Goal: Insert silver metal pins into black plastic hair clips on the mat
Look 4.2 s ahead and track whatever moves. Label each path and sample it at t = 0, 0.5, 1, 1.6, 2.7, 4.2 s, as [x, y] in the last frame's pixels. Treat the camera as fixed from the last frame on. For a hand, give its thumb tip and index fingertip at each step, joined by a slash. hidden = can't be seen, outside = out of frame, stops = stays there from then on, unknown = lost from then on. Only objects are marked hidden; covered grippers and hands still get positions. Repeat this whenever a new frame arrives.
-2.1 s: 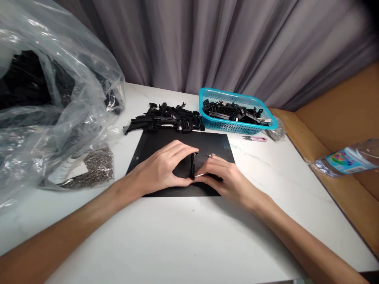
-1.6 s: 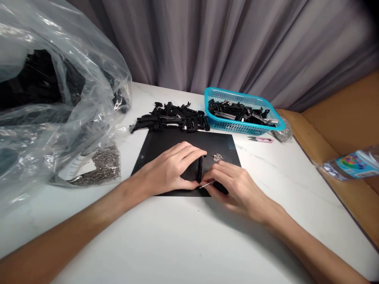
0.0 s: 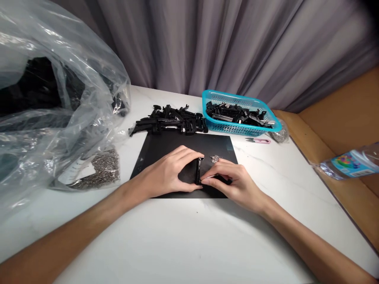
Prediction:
thin flat silver metal tool: [208, 177] [207, 187] [208, 188] [210, 189] [207, 186] [211, 169]
left hand: [199, 185]/[206, 159] [196, 180]/[210, 160] [198, 180]/[210, 160] [197, 181]/[211, 161] [195, 183]/[204, 160] [200, 183]/[197, 156]
right hand: [204, 181]/[203, 185] [206, 186]/[203, 190] [207, 192]/[206, 200] [198, 187]/[202, 189] [205, 186]/[201, 190] [215, 162]/[208, 174]

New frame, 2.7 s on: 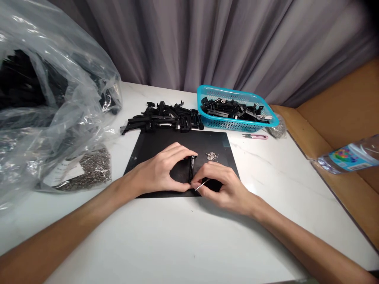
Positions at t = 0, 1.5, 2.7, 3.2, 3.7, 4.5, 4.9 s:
black plastic hair clip: [191, 170] [189, 164] [189, 164] [188, 163] [187, 164] hidden hidden
thin flat silver metal tool: [202, 185] [205, 168] [204, 171] [203, 170] [199, 169] [182, 174] [175, 177]
left hand: [189, 182]/[198, 159] [194, 182]/[192, 154] [190, 180]/[192, 155] [189, 179]/[191, 155] [190, 176]/[187, 150] [145, 129]/[140, 114] [146, 131]/[144, 118]
right hand: [200, 185]/[195, 190] [208, 160]/[202, 172] [202, 172]/[195, 179] [203, 169]/[196, 178] [197, 171]/[197, 178] [245, 93]/[239, 104] [168, 171]/[165, 164]

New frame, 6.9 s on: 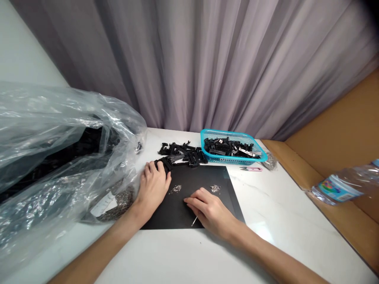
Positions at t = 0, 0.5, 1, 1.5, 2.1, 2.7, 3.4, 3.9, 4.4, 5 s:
black plastic hair clip: hidden hidden hidden hidden hidden hidden [172, 170] [184, 180] [185, 181] [195, 187]
thin flat silver metal tool: [194, 221] [194, 220] [192, 219] [192, 218] [199, 176] [203, 179] [208, 183] [210, 185] [214, 185] [214, 187]
black plastic hair clip: hidden hidden hidden [199, 167] [198, 163] [185, 159] hidden hidden hidden hidden
left hand: [166, 171]/[160, 170] [161, 164]/[158, 162] [159, 162]/[160, 161] [166, 163]/[164, 160] [162, 165]/[163, 162] [161, 161]/[162, 161] [180, 167]/[175, 170] [191, 171]/[192, 168] [193, 173]/[194, 172] [204, 195]/[201, 197]
right hand: [192, 205]/[184, 204] [192, 205]/[183, 203] [192, 205]/[183, 203] [192, 203]/[183, 202] [204, 174]/[194, 171] [195, 163]/[186, 156] [208, 184]/[205, 188] [206, 189]/[206, 191] [207, 188]/[207, 189] [209, 189]/[209, 189]

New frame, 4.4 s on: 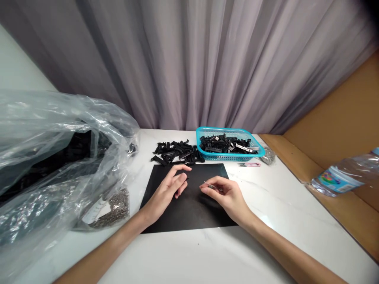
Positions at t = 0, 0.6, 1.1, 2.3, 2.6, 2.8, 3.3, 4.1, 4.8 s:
black plastic hair clip: [180, 182] [190, 188] [196, 190] [196, 198] [195, 197] [194, 196] [195, 196] [198, 196] [196, 192]
thin flat silver metal tool: [210, 185] [209, 187] [210, 190] hidden hidden hidden hidden hidden [208, 206]
left hand: [187, 174]/[189, 172] [200, 196]/[197, 198] [202, 203]/[199, 193] [196, 208]/[204, 183] [195, 206]/[202, 182] [194, 205]/[202, 182] [194, 205]/[202, 182] [199, 206]/[203, 181] [200, 205]/[201, 175]
right hand: [203, 189]/[204, 190] [205, 189]/[205, 189] [203, 192]/[204, 194] [199, 210]/[199, 211] [198, 207]/[198, 209] [198, 210]/[197, 211] [199, 210]/[198, 212] [201, 213]/[201, 212] [207, 205]/[202, 207]

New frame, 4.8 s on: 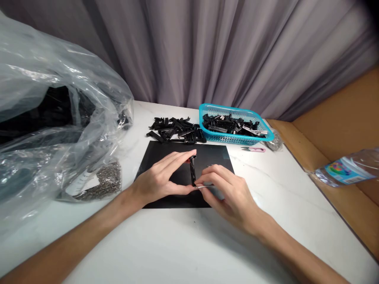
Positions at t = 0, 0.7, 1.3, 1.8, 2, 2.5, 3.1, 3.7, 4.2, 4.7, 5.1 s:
thin flat silver metal tool: [205, 186] [201, 187] [213, 179] [212, 175] [216, 170] [216, 172] [230, 160] [208, 173] [207, 176] [206, 180] [207, 181]
left hand: [196, 184]/[200, 152] [196, 183]/[200, 154] [199, 185]/[197, 147] [196, 183]/[197, 150] [196, 183]/[200, 151] [193, 179]/[200, 153] [196, 184]/[199, 155] [198, 189]/[195, 163] [199, 190]/[195, 164] [199, 192]/[196, 165] [199, 194]/[196, 166]
right hand: [204, 185]/[199, 186] [206, 185]/[200, 186] [202, 180]/[202, 184] [202, 186]/[202, 184] [200, 184]/[203, 185] [198, 184]/[203, 188] [224, 153]/[217, 172] [206, 176]/[205, 175] [205, 178]/[203, 179] [204, 181]/[202, 183] [203, 183]/[201, 186]

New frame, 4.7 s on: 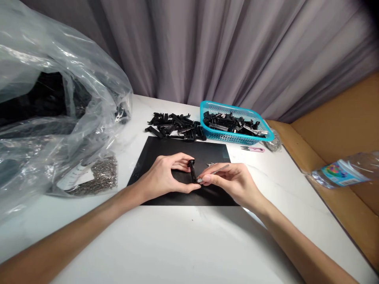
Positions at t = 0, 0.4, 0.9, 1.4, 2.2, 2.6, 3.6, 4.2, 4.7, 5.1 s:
black plastic hair clip: [192, 171] [193, 173] [192, 174] [193, 174] [193, 172] [195, 177] [196, 181] stops
thin flat silver metal tool: [206, 177] [206, 179] [206, 183] [220, 166] [225, 169] [225, 161] [209, 166] stops
left hand: [198, 190]/[195, 163] [197, 193]/[195, 164] [197, 194]/[195, 165] [197, 192]/[194, 165] [196, 187]/[196, 160] [197, 192]/[198, 166] [199, 199]/[198, 169] [201, 199]/[199, 169] [198, 197]/[198, 170] [198, 199]/[197, 171]
right hand: [203, 179]/[202, 181] [202, 181]/[200, 184] [200, 184]/[198, 188] [220, 164]/[221, 167] [226, 173]/[219, 167] [222, 163]/[221, 167] [204, 169]/[203, 169] stops

